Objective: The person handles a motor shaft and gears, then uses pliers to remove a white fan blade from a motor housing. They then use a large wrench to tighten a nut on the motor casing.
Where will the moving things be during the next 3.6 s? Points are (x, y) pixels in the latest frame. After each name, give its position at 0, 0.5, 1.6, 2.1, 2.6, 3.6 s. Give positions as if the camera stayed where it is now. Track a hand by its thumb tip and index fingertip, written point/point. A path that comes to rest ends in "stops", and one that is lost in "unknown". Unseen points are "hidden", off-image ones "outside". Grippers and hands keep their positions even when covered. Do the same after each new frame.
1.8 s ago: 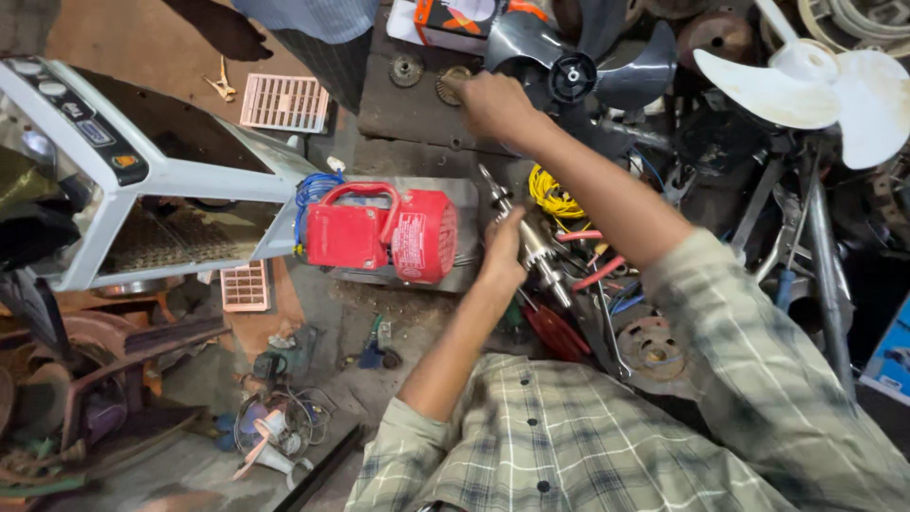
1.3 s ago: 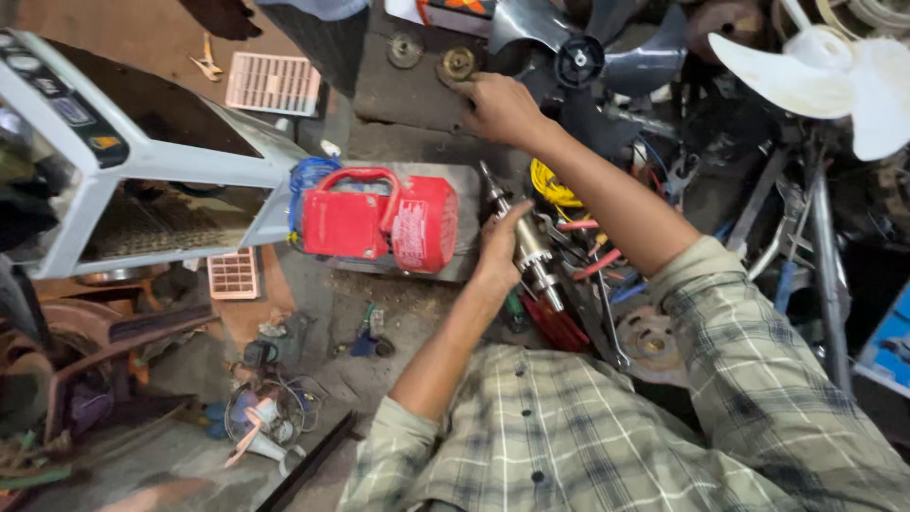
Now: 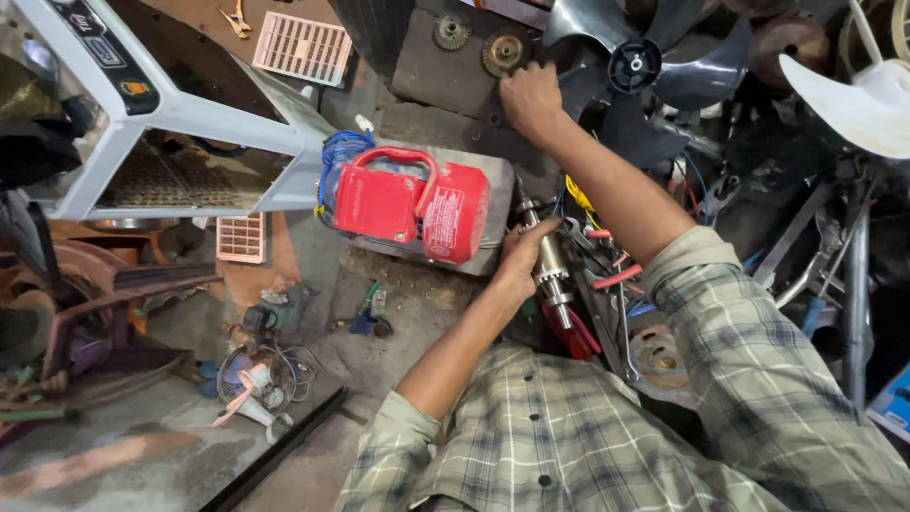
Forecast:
steel motor rotor with shaft: (547, 260) (557, 245) (563, 216) (566, 217) (564, 222) (559, 232)
left hand: (559, 220)/(552, 220) (575, 209)/(570, 210) (561, 167)/(555, 174) (558, 164)/(565, 181) (544, 164)/(559, 180) (542, 181)/(552, 188)
right hand: (504, 91)/(506, 85) outside (580, 272)/(573, 287) (581, 277)/(576, 292) (580, 281)/(578, 292) (615, 220)/(613, 213)

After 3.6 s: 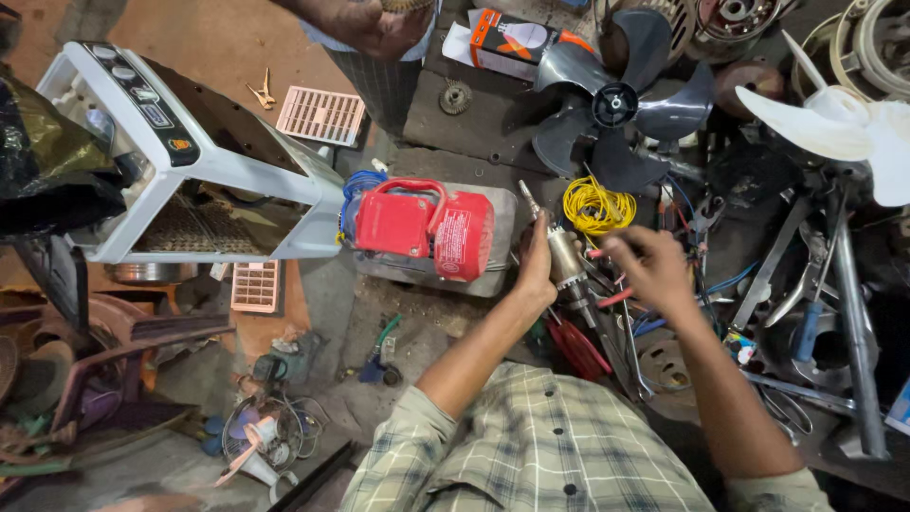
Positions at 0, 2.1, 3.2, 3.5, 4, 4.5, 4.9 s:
steel motor rotor with shaft: (562, 256) (717, 267) stops
brass gear-like impeller: (405, 4) (456, 20) (397, 99) (401, 100) (402, 103) (408, 108) (406, 110)
left hand: (543, 214)/(552, 221) (341, 150)/(360, 150) (340, 83)/(394, 66) (346, 84)/(398, 71) (351, 86)/(402, 72) stops
right hand: (613, 244)/(611, 239) (461, 24)/(467, 20) (383, 133)/(375, 84) (384, 130)/(377, 87) (385, 127)/(377, 93) (391, 118)/(390, 84) (394, 131)/(389, 89)

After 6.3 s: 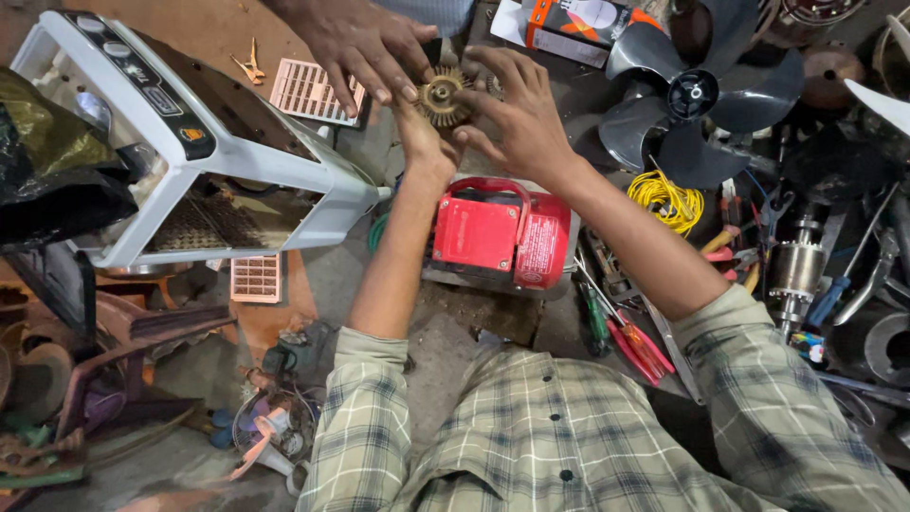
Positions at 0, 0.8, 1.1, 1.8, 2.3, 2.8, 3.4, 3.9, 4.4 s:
brass gear-like impeller: (442, 94) (447, 98) (444, 98) (455, 98) (483, 95) (444, 99) (445, 101) (444, 100) (409, 67)
left hand: (392, 80)/(440, 69) (404, 80)/(434, 60) (391, 74)/(436, 59) (408, 72)/(466, 66) (430, 70)/(482, 62) (390, 76)/(452, 68) (394, 75)/(455, 70) (389, 72)/(453, 66) (350, 53)/(410, 28)
right hand: (459, 137)/(460, 99) (467, 131)/(466, 100) (465, 131)/(465, 101) (476, 137)/(473, 107) (512, 91)/(499, 93) (443, 141)/(434, 91) (444, 129)/(440, 94) (462, 117)/(454, 79) (623, 240)/(614, 238)

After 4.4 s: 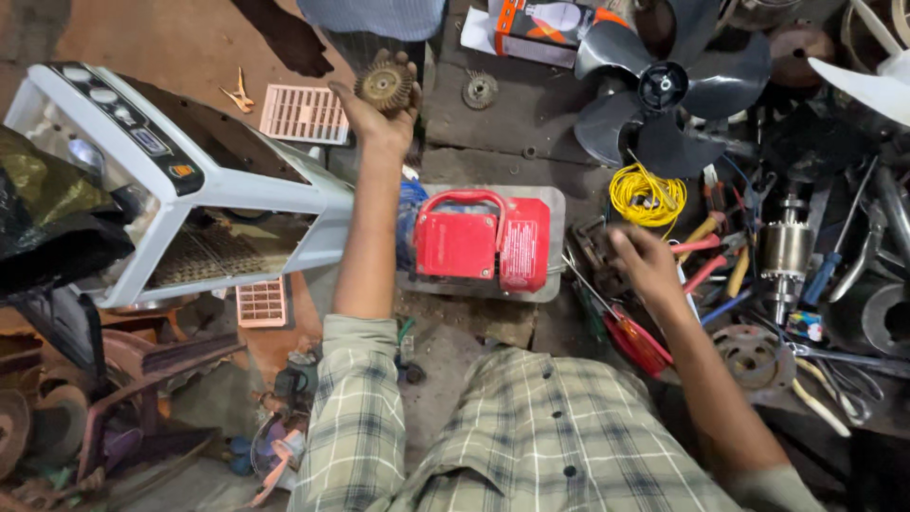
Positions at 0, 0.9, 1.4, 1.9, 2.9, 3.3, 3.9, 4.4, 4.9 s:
brass gear-like impeller: (384, 87) (497, 107) (507, 104) stops
blue wire bundle: (409, 210) (409, 210) (409, 210) (409, 210) (409, 210) (408, 200) (401, 124) (419, 194) (419, 194)
left hand: (326, 78)/(382, 48) (509, 105)/(511, 95) (412, 112)/(420, 100) (368, 212)/(360, 193) (390, 208)/(395, 186) (395, 177)/(399, 154) (379, 106)/(383, 97) (378, 201)/(383, 179) (399, 187)/(401, 170)
right hand: (613, 234)/(605, 233) (600, 313)/(594, 309) (593, 304)/(588, 297) (568, 308)/(570, 298) (530, 374)/(532, 364) (528, 382)/(532, 372) (527, 380)/(530, 370) (547, 384)/(554, 375) (525, 379)/(533, 368)

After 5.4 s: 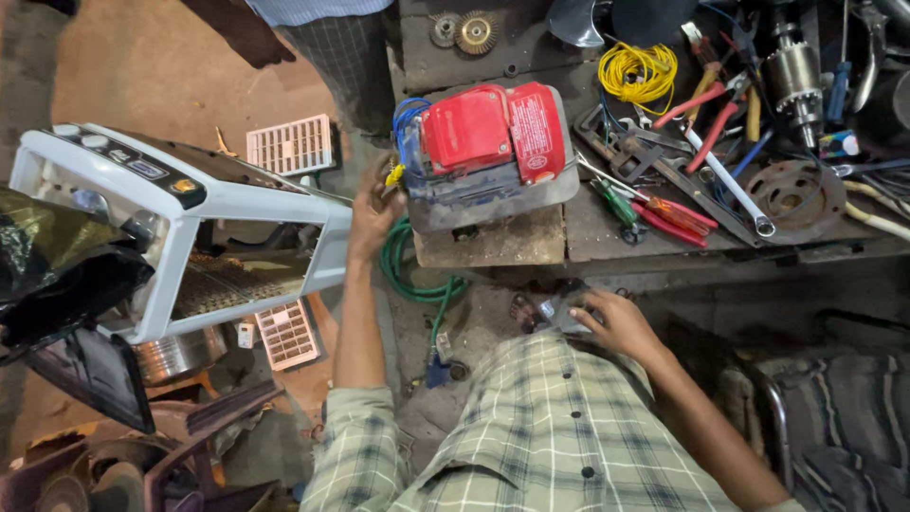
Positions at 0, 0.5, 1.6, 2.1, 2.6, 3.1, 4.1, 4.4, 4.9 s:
black motor with white fan blade: hidden hidden hidden hidden hidden outside (604, 71) (550, 270) (540, 312)
left hand: (404, 193)/(385, 152) (391, 143)/(406, 179) (475, 335)/(483, 337) (521, 398)/(526, 393) (559, 248)/(559, 241) outside (576, 104)/(596, 72) (520, 286)/(542, 241) (506, 343)/(536, 305)
right hand: (573, 314)/(580, 306) (555, 318)/(560, 309) (589, 326)/(606, 316) (595, 328)/(596, 313) (651, 284)/(653, 273) (756, 211)/(757, 195) (744, 217)/(738, 205) (700, 213)/(677, 203) (636, 313)/(607, 293)

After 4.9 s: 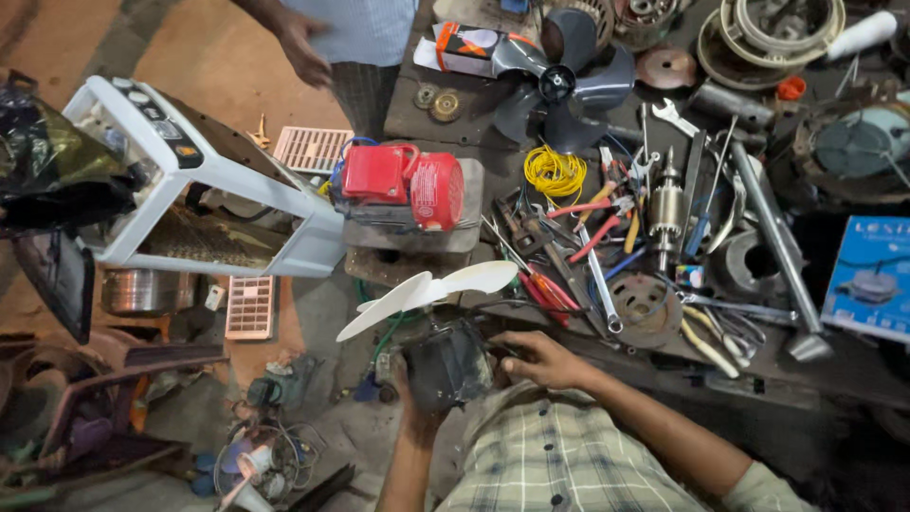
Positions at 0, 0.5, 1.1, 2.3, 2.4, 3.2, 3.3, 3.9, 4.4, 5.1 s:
black motor with white fan blade: (444, 348) (409, 370) (413, 369) (440, 365) (436, 367) (492, 333) (497, 334) (507, 324) (513, 312) (537, 327)
green-handled screwdriver: (510, 267) (510, 267) (510, 267) (510, 267) (510, 267) (559, 180) stops
red-handled combination pliers: (542, 299) (542, 299) (542, 299) hidden hidden (557, 235) (560, 236) stops
orange-red handled screwdriver: (550, 290) (550, 290) (550, 290) hidden hidden hidden (589, 211) (613, 218) stops
pincers with pink-red handles: (589, 222) (589, 222) (589, 222) (589, 222) (589, 222) (599, 190) stops
left hand: (395, 362)/(438, 339) (366, 361)/(399, 344) (374, 355)/(409, 345) (402, 362)/(429, 349) (403, 360)/(432, 349) (473, 327)/(491, 327) (481, 325)/(494, 321) (481, 316)/(504, 321) (485, 322)/(500, 308) (494, 310)/(505, 287)
right hand: (505, 369)/(495, 347) (485, 440)/(481, 396) (504, 432)/(497, 408) (521, 300)/(517, 286) (525, 299)/(523, 285) (578, 240)/(578, 214) (585, 249)/(586, 225) (559, 322)/(551, 297) (551, 359)/(561, 300) (566, 372)/(570, 319)

